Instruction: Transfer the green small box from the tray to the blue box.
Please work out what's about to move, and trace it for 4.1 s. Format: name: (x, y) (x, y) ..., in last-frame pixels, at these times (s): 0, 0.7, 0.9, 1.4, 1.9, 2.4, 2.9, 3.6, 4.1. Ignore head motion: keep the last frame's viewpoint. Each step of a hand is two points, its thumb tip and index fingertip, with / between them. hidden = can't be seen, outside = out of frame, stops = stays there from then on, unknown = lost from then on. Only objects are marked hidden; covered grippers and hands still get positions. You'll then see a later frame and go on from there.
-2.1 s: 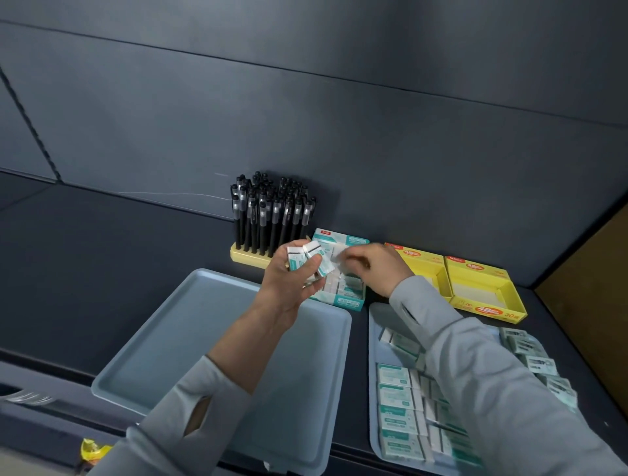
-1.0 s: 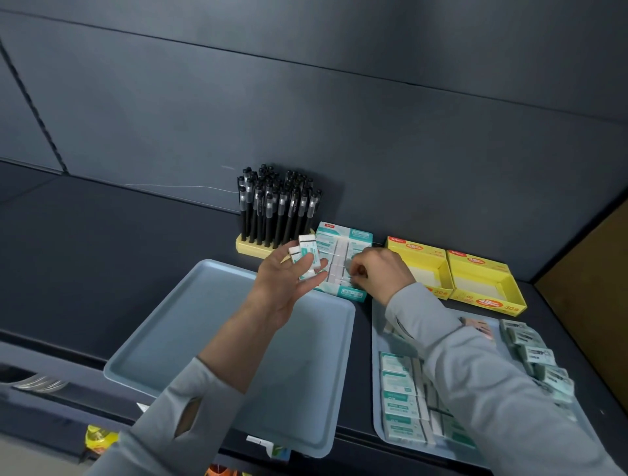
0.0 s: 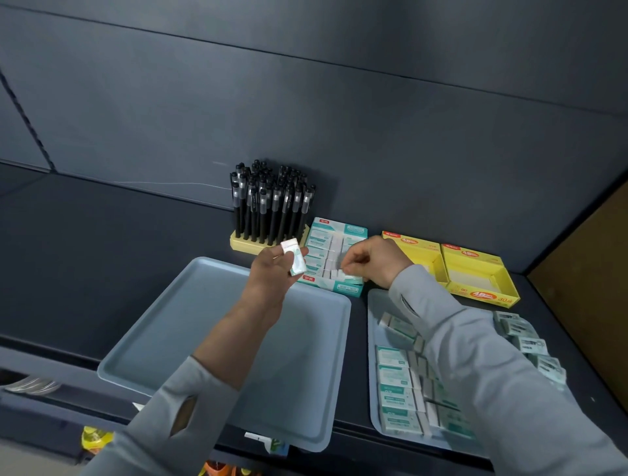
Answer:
bunch of green-white small boxes: (293, 256) (335, 244) (338, 245) (326, 235) stops
stack of green-white small boxes: (397, 390) (397, 390) (397, 390) (397, 390) (397, 390) (397, 390) (397, 357) (400, 352) (404, 334)
green-white small box: (397, 326) (397, 326) (397, 326) (397, 326) (397, 326) (393, 323) (422, 342) (433, 350) (438, 322)
left hand: (289, 254)/(296, 248) (316, 252)/(312, 236) (316, 277)/(315, 261) (312, 280)/(312, 277) (318, 288)/(327, 272) (419, 391)/(399, 350) (430, 396)/(391, 331) (421, 380)/(398, 323) (418, 365)/(397, 299)
right hand: (346, 270)/(342, 271) (344, 234)/(338, 228) (348, 242)/(345, 239) (332, 239)/(327, 233) (400, 281)/(390, 273) (400, 333)/(403, 326) (430, 355)/(419, 331) (433, 375)/(427, 351) (435, 332)/(441, 325)

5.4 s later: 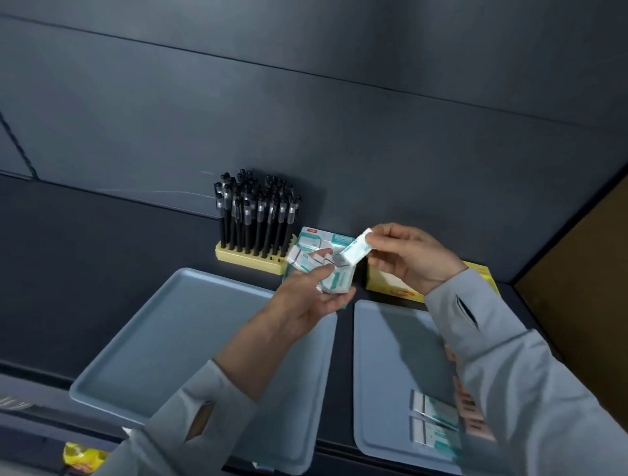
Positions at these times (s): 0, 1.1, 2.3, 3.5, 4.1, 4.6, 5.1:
stack of green-white small boxes: (322, 269) (269, 263) (301, 280) (269, 271) (256, 268) (284, 276) (290, 275)
green-white small box: hidden hidden hidden (286, 274) (300, 282) hidden hidden
green-white small box: hidden hidden hidden hidden hidden (293, 275) (339, 255)
left hand: (338, 268)/(339, 254) (283, 261)/(286, 248) (312, 281)/(315, 276) (279, 269)/(284, 260) (259, 266)/(269, 263) (293, 275)/(295, 270) (287, 265)/(298, 262)
right hand: (367, 241)/(371, 236) (293, 260)/(294, 258) (290, 252)/(284, 242) (290, 269)/(290, 258) (304, 284)/(309, 279) (290, 259)/(292, 262) (337, 252)/(332, 242)

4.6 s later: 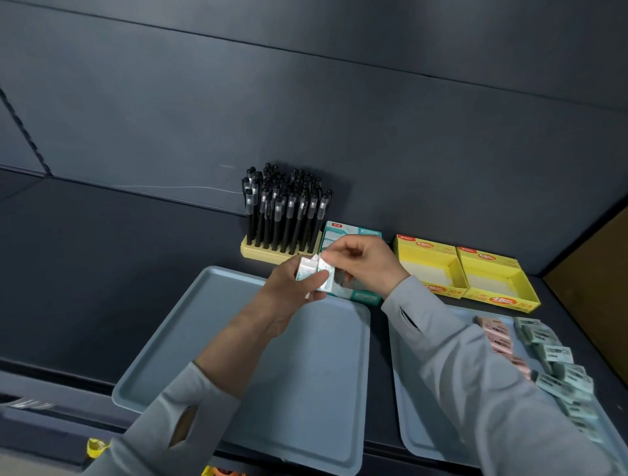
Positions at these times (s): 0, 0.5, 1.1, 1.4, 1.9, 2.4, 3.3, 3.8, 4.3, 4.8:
stack of green-white small boxes: (314, 273) (320, 272) (326, 267) (338, 268) (332, 270) (332, 268) (339, 264) hidden hidden hidden
green-white small box: (326, 272) (367, 250) (369, 248) hidden hidden hidden hidden hidden hidden hidden
green-white small box: hidden hidden hidden (348, 259) (373, 261) (368, 259) hidden hidden hidden hidden
left hand: (326, 272)/(327, 266) (319, 262)/(329, 259) (328, 262)/(330, 252) (342, 262)/(345, 256) (335, 262)/(331, 255) (326, 262)/(327, 256) (332, 303)/(334, 279) (326, 288)/(335, 267) (473, 437)/(465, 401) (477, 436)/(472, 400)
right hand: (323, 256)/(324, 259) (365, 247)/(359, 237) (374, 250)/(367, 241) (350, 241)/(346, 254) (367, 256)/(362, 244) (371, 256)/(365, 251) (369, 269)/(364, 257) (414, 273)/(401, 264) (470, 406)/(462, 384) (468, 381)/(468, 382)

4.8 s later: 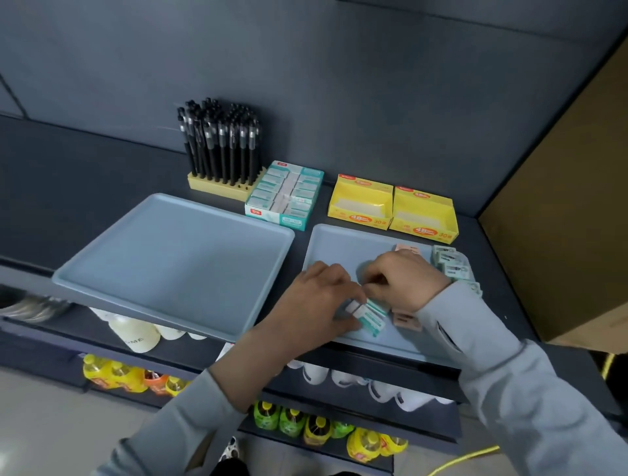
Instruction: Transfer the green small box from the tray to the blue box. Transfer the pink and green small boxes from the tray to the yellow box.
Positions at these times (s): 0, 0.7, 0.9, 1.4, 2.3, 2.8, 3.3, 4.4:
green-white small box: (368, 316) (266, 202) (252, 199) (261, 201) (267, 208) (264, 203) hidden hidden
green-white small box: (374, 302) (323, 213) (288, 200) (276, 188) (288, 211) hidden hidden hidden
bunch of pink small boxes: hidden (360, 245) (360, 245) (360, 245) (360, 245) (360, 245) (360, 245) (401, 287)
left hand: (358, 325)/(361, 298) (263, 207)/(260, 195) (247, 203)/(245, 192) (259, 208)/(260, 192) (260, 223)/(265, 202) (247, 233)/(273, 215) (251, 230)/(265, 211) (363, 305)/(361, 282)
right hand: (363, 285)/(366, 288) (327, 217)/(326, 213) (291, 206)/(287, 194) (276, 193)/(275, 193) (298, 214)/(298, 209) (300, 222)/(294, 217) (304, 225)/(305, 189) (388, 278)/(380, 265)

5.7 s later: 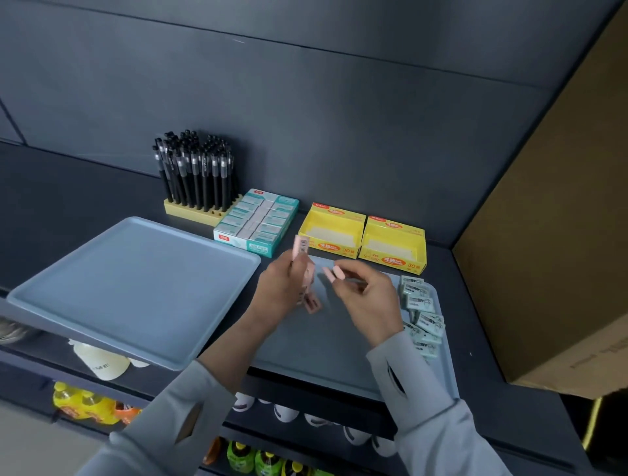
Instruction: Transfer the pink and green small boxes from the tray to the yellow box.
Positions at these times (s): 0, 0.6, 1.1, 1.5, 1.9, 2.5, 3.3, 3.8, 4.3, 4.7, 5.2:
bunch of pink small boxes: (303, 263) (287, 225) (239, 193) (232, 179) (236, 177) (241, 184) (244, 197) (232, 199) (229, 196) (249, 201) (237, 209)
pink small box: (334, 273) (337, 222) (327, 197) (314, 212) (306, 215) (308, 216) (308, 216) hidden hidden hidden hidden
pink small box: hidden hidden hidden hidden hidden (272, 191) (325, 206) (311, 226) (309, 225) stops
pink small box: hidden hidden hidden hidden hidden hidden (284, 219) (281, 219) (284, 208) (301, 207) (318, 213)
left hand: (303, 255)/(306, 266) (307, 229)/(319, 234) (276, 199)/(281, 210) (271, 195)/(280, 203) (275, 193)/(289, 200) (279, 198)/(293, 206) (285, 206)/(294, 211) (277, 212)/(289, 210) (280, 202)/(284, 204) (278, 198)/(290, 213) (279, 213)/(284, 223)
right hand: (336, 281)/(331, 266) (351, 226)/(347, 221) (334, 217)/(337, 199) (323, 222)/(322, 213) (323, 229)/(312, 227) (327, 224)/(320, 221) (329, 221)/(324, 200) (317, 232)/(314, 224) (303, 201)/(302, 206) (310, 204)/(303, 210) (320, 226)/(318, 210)

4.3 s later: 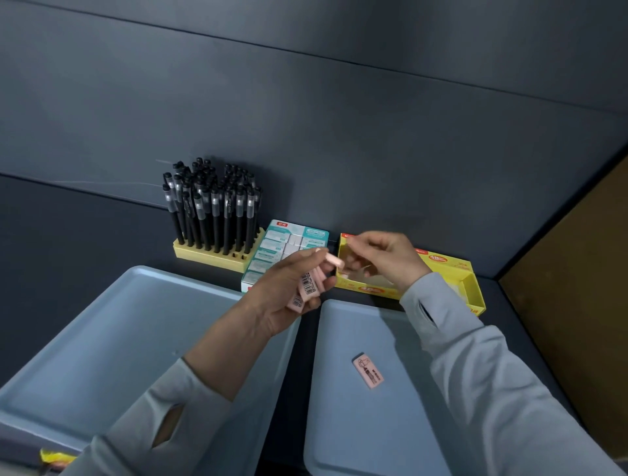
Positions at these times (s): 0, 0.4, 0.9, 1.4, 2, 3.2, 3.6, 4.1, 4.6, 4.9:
bunch of pink small boxes: (307, 288) (320, 282) (312, 294) (313, 300) (335, 274) (345, 270) (349, 269) (337, 263) (333, 265) (329, 262)
pink small box: (334, 260) (349, 254) (364, 257) (347, 266) hidden hidden hidden hidden hidden hidden
pink small box: hidden hidden hidden hidden (344, 258) (370, 261) (373, 264) hidden hidden hidden
pink small box: hidden hidden hidden hidden hidden (353, 270) (358, 271) (358, 264) (375, 272) (367, 275)
left hand: (329, 253)/(332, 254) (321, 245)/(337, 262) (327, 266)/(331, 275) (319, 286)/(334, 277) (339, 242)/(336, 254) (349, 274)/(351, 273) (355, 272)/(354, 270) (352, 269)/(353, 262) (334, 266)/(339, 259) (330, 266)/(337, 257)
right hand: (347, 244)/(347, 251) (359, 250)/(351, 257) (368, 272)/(364, 253) (353, 277)/(352, 270) (343, 260)/(343, 260) (374, 265)/(374, 258) (372, 267)/(366, 260) (357, 242)/(356, 252) (381, 264)/(377, 266) (373, 277)/(371, 270)

